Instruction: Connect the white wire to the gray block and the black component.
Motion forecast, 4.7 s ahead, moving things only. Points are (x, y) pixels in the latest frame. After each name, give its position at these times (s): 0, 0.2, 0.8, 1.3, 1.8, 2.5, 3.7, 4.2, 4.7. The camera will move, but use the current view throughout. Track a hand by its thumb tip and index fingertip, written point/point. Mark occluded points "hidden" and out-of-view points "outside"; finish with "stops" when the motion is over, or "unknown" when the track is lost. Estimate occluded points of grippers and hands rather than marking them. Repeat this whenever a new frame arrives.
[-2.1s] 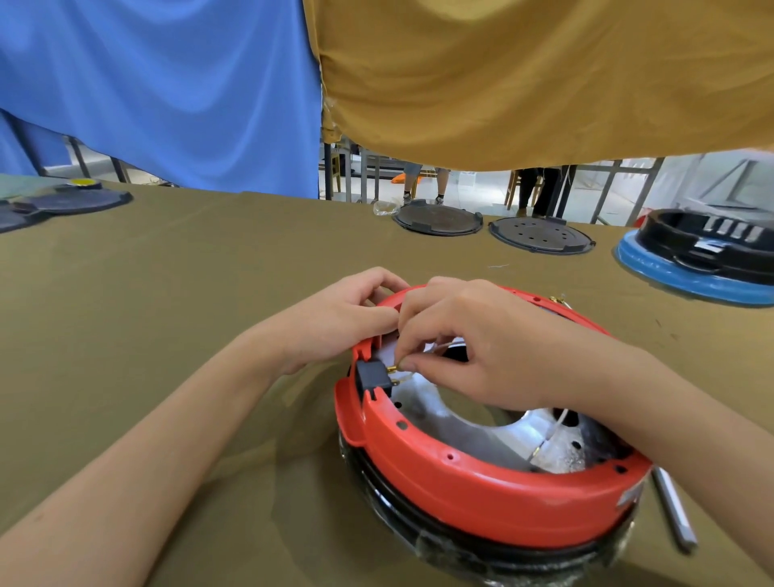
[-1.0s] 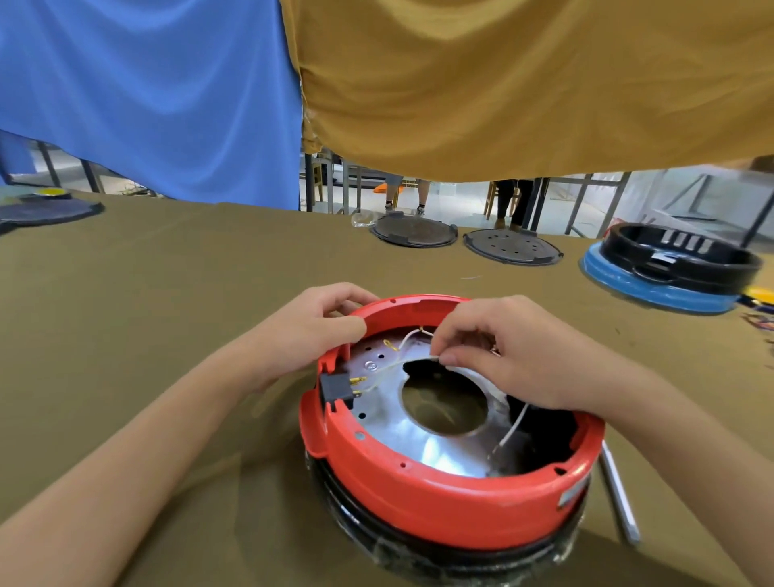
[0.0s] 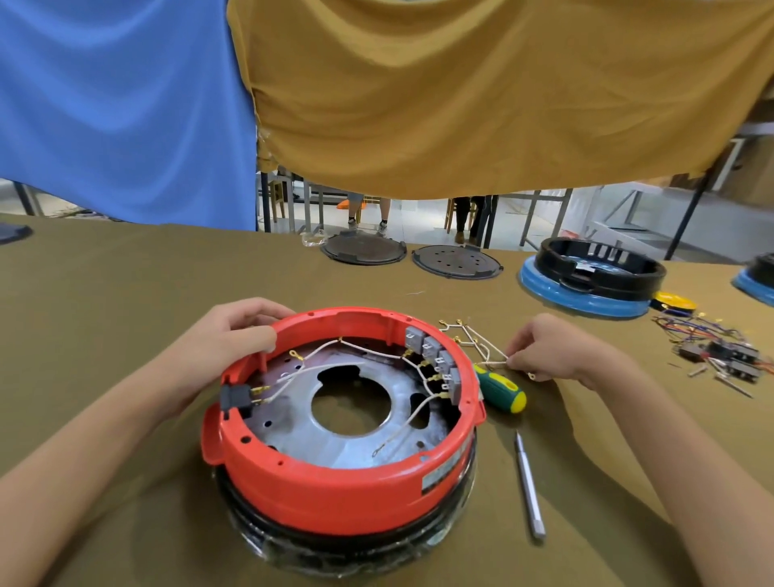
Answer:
red round appliance housing: (348, 409) (348, 407) (350, 409) (351, 408) (353, 408) (372, 411) (358, 419) (378, 417) (381, 417)
short white wire with ring terminal: hidden hidden hidden hidden (480, 345) (303, 350) (314, 342) (305, 379) (288, 393)
left hand: (275, 344)/(302, 325) (275, 345)/(303, 326) (280, 344)/(300, 325) (274, 342)/(303, 324) (274, 343)/(301, 326) (295, 340)/(306, 322) (307, 344)/(311, 348) (276, 323)/(300, 320) (280, 321)/(302, 320)
right hand: (510, 359)/(506, 361) (503, 346)/(502, 348) (487, 355)/(475, 322) (496, 338)/(482, 326) (492, 357)/(493, 355) (315, 347)/(296, 353) (317, 338)/(312, 344) (305, 381)/(300, 385) (289, 395)/(286, 400)

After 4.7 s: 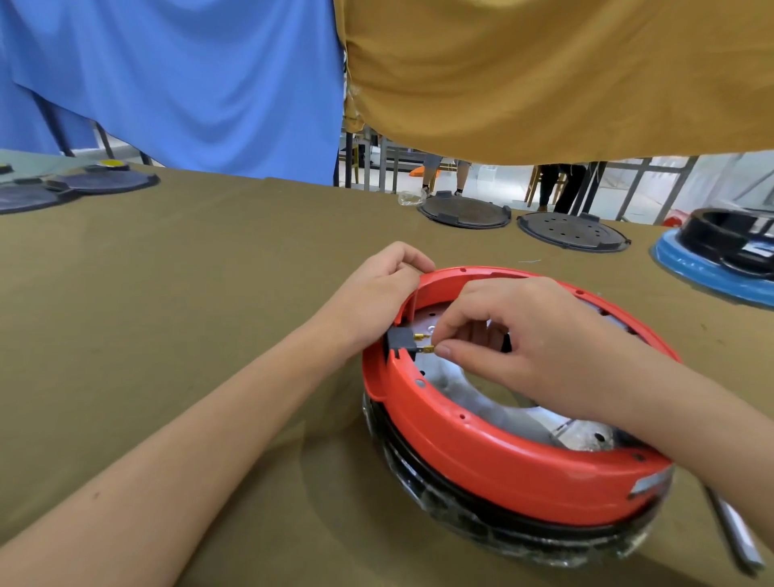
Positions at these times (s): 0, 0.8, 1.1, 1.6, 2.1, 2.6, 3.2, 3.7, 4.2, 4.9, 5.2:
red round appliance housing: (520, 390) (524, 390) (521, 389) (523, 388) (521, 389) (522, 389) (521, 390) (520, 388) (517, 387) (443, 407) (463, 407)
short white wire with ring terminal: (435, 350) (438, 350) (444, 349) (454, 349) (454, 348) (457, 347) (459, 346) (462, 351) (506, 440) stops
left hand: (409, 274)/(431, 275) (406, 278)/(433, 276) (405, 278)/(434, 275) (407, 283)/(440, 277) (416, 285)/(443, 279) (411, 283)/(442, 278) (409, 281)/(441, 277) (409, 281)/(447, 272) (408, 281)/(445, 255) (390, 293)/(429, 275) (400, 284)/(427, 261)
right hand: (436, 352)/(433, 357) (426, 348)/(424, 358) (424, 351)/(421, 354) (441, 361)/(446, 366) (447, 348)/(459, 356) (431, 343)/(426, 347) (460, 342)/(456, 350) (444, 367)/(443, 358) (576, 266)/(583, 275) (543, 305)/(534, 295) (646, 228)/(622, 252)

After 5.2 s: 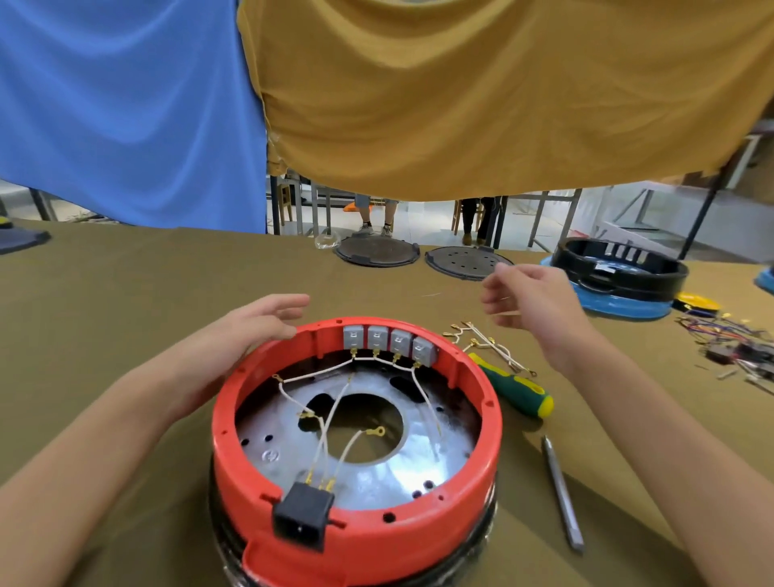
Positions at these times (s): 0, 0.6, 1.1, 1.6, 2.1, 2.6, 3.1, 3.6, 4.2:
red round appliance housing: (357, 445) (354, 446) (356, 462) (357, 469) stops
long white wire with brass terminals: hidden (493, 344) (412, 299) (365, 320) (360, 342) (331, 364) (360, 375) (379, 406) (390, 417)
left hand: (294, 334)/(319, 310) (279, 349)/(325, 335) (297, 325)/(328, 314) (316, 322)/(318, 288) (312, 310)/(319, 289) (309, 305)/(308, 297) (313, 304)/(309, 304) (331, 339)/(342, 327) (336, 341)/(342, 336)
right hand: (498, 267)/(483, 288) (484, 332)/(489, 335) (422, 305)/(420, 310) (379, 327)/(376, 332) (365, 352)/(365, 351) (380, 309)/(370, 338) (352, 355)/(326, 324) (349, 364)/(344, 348) (357, 360)/(342, 360)

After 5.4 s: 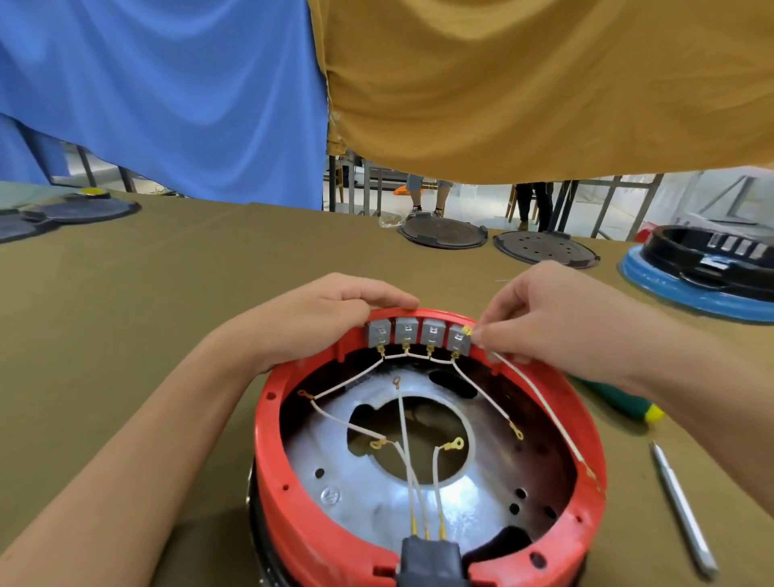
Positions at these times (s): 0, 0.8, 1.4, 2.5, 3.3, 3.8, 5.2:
red round appliance housing: (429, 448) (449, 439) (450, 445) stops
long white wire with brass terminals: (539, 397) (466, 385) (466, 391) (458, 398) stops
left hand: (369, 311)/(423, 308) (370, 305)/(390, 304) (381, 311)/(399, 314) (381, 312)/(399, 317) stops
right hand: (474, 334)/(479, 353) (437, 347)/(431, 358) (428, 344)/(425, 358) (411, 345)/(407, 363) (412, 350)/(410, 368) (418, 352)/(414, 359) (420, 351)/(426, 368)

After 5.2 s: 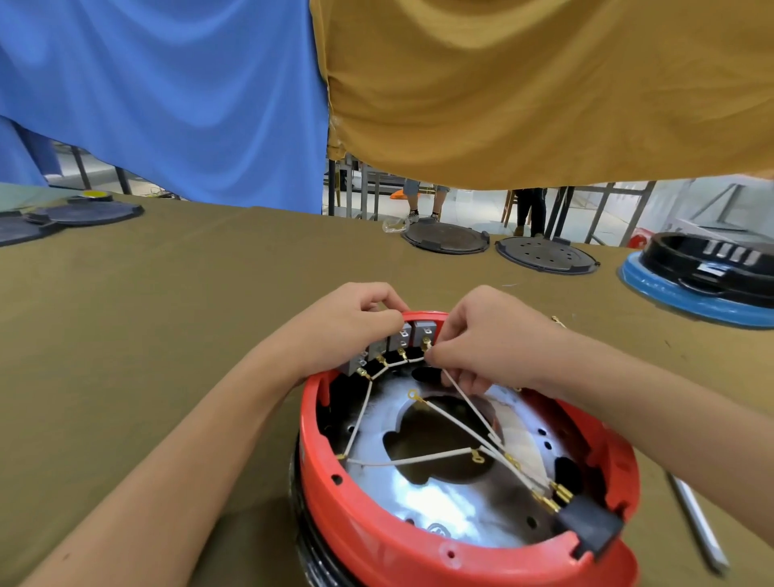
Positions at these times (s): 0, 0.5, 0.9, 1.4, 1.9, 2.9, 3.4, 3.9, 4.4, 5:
red round appliance housing: (468, 448) (462, 448) (461, 450) (460, 449) (463, 449) (458, 450) (452, 449) (451, 439) stops
long white wire with brass terminals: (472, 405) (478, 406) (472, 408) (469, 399) (469, 399) (468, 402) (454, 403) stops
left hand: (399, 321)/(415, 326) (403, 319)/(418, 326) (399, 320)/(417, 326) (401, 320)/(419, 323) (409, 322)/(419, 316) (435, 345)/(423, 326) (445, 339)/(435, 324) (419, 314)/(425, 306) (413, 313)/(424, 309) (413, 313)/(425, 311)
right hand: (434, 355)/(440, 371) (425, 350)/(439, 368) (422, 374)/(435, 367) (450, 346)/(450, 349) (448, 332)/(453, 328) (435, 339)/(451, 330) (437, 339)/(451, 335) (574, 339)/(568, 336) (574, 304)/(571, 304) (551, 344)/(541, 344)

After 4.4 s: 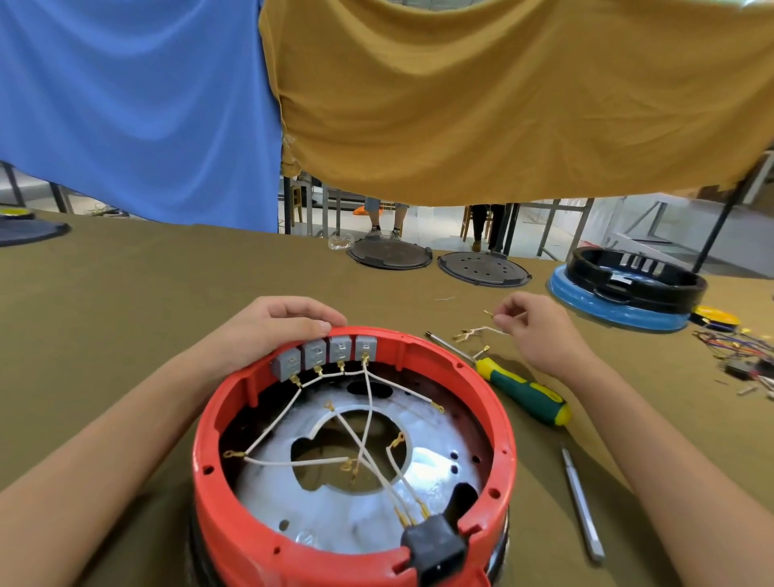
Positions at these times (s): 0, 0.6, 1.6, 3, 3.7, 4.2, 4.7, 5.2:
red round appliance housing: (354, 455) (356, 455) (355, 466) (355, 466) (375, 464) (383, 461) (393, 461) (406, 471)
white wire with brass terminals: hidden (481, 343) (398, 302) (351, 373) (353, 360) (353, 358) (360, 365) (374, 384)
left hand: (330, 331)/(344, 326) (329, 330)/(346, 327) (344, 322)/(351, 311) (353, 345)/(352, 356) (328, 328)/(341, 321) (326, 334)/(347, 323) (320, 331)/(336, 320) (323, 344)/(336, 338)
right hand: (495, 316)/(491, 316) (476, 354)/(467, 355) (388, 317)/(387, 303) (356, 340)/(345, 341) (345, 359)/(348, 367) (342, 348)/(355, 365) (349, 352)/(368, 364) (341, 376)/(363, 376)

